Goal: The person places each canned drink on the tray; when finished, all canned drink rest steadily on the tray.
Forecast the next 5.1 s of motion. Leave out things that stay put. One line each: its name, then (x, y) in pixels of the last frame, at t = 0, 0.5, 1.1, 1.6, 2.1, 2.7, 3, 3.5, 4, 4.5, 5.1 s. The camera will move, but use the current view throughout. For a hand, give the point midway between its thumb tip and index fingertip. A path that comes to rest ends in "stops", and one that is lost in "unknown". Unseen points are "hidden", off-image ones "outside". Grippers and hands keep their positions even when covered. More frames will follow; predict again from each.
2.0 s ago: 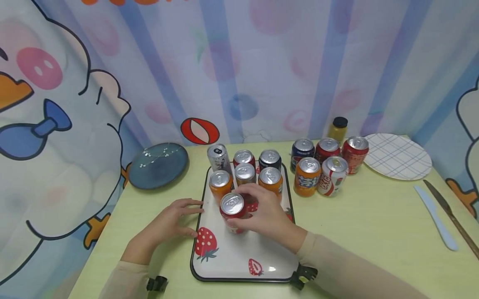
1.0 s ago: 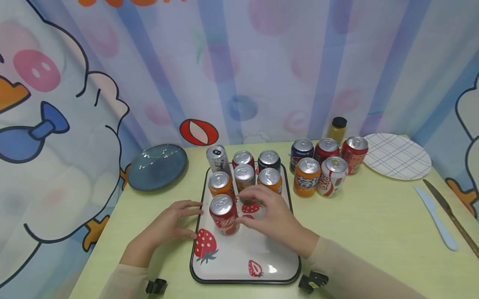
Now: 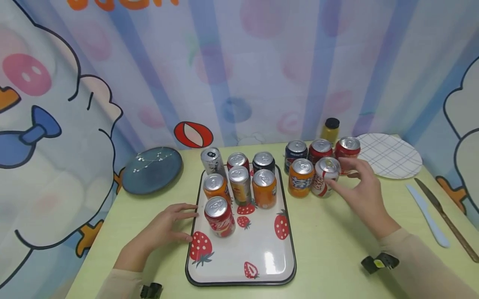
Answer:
silver diet cola can: (325, 176) (325, 177) (325, 186) (294, 207) (253, 215) (246, 215) stops
orange Fanta can: (301, 178) (301, 178) (301, 178) (301, 178) (301, 178) (301, 178) (301, 178) (301, 178) (300, 178) (300, 181) (296, 196)
right hand: (324, 169) (321, 167) (320, 176) (290, 198) (250, 205) (244, 204) (260, 199) (298, 172) (297, 167) (297, 168) (292, 182)

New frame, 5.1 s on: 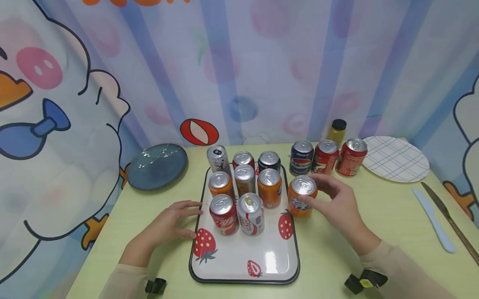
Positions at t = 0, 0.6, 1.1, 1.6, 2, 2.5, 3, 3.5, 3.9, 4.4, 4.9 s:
orange Fanta can: (302, 196) (278, 210) stops
red soda can: (352, 157) (352, 157) (352, 157) (352, 157) (352, 157) (352, 157) (354, 159) (347, 184) (323, 206) (274, 235) (230, 246)
right hand: (298, 182) (276, 196) (275, 197) (315, 179) (349, 153) (347, 148) (348, 152) (341, 175) (319, 197) (271, 225) (229, 236)

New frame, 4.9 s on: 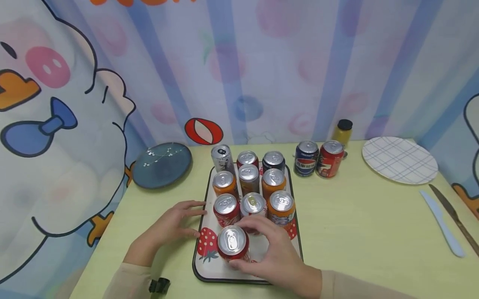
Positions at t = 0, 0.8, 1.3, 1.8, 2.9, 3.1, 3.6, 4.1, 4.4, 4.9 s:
red can with white logo: (330, 159) (330, 159) (330, 159) (330, 159) (331, 161) (332, 166) (332, 194) (318, 231) (291, 241) (262, 249)
right hand: (232, 236) (229, 238) (274, 213) (317, 167) (325, 151) (327, 156) (327, 184) (312, 219) (288, 229) (259, 237)

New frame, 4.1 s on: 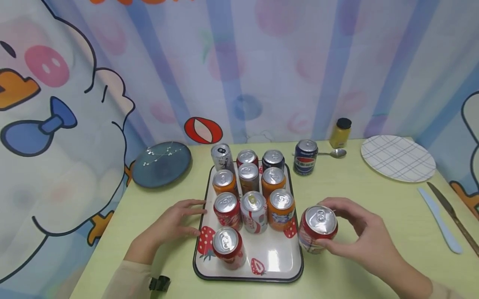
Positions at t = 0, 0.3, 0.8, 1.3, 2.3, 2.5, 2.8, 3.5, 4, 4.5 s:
red can with white logo: (317, 228) (291, 239) (263, 248) stops
blue Pepsi can: (305, 157) (305, 157) (305, 157) (305, 157) (305, 157) (305, 157) (305, 157) (317, 177) (314, 217) (291, 239)
right hand: (311, 217) (288, 227) (260, 235) (256, 239) (306, 160) (309, 151) (304, 149) (310, 169) (308, 207) (287, 229)

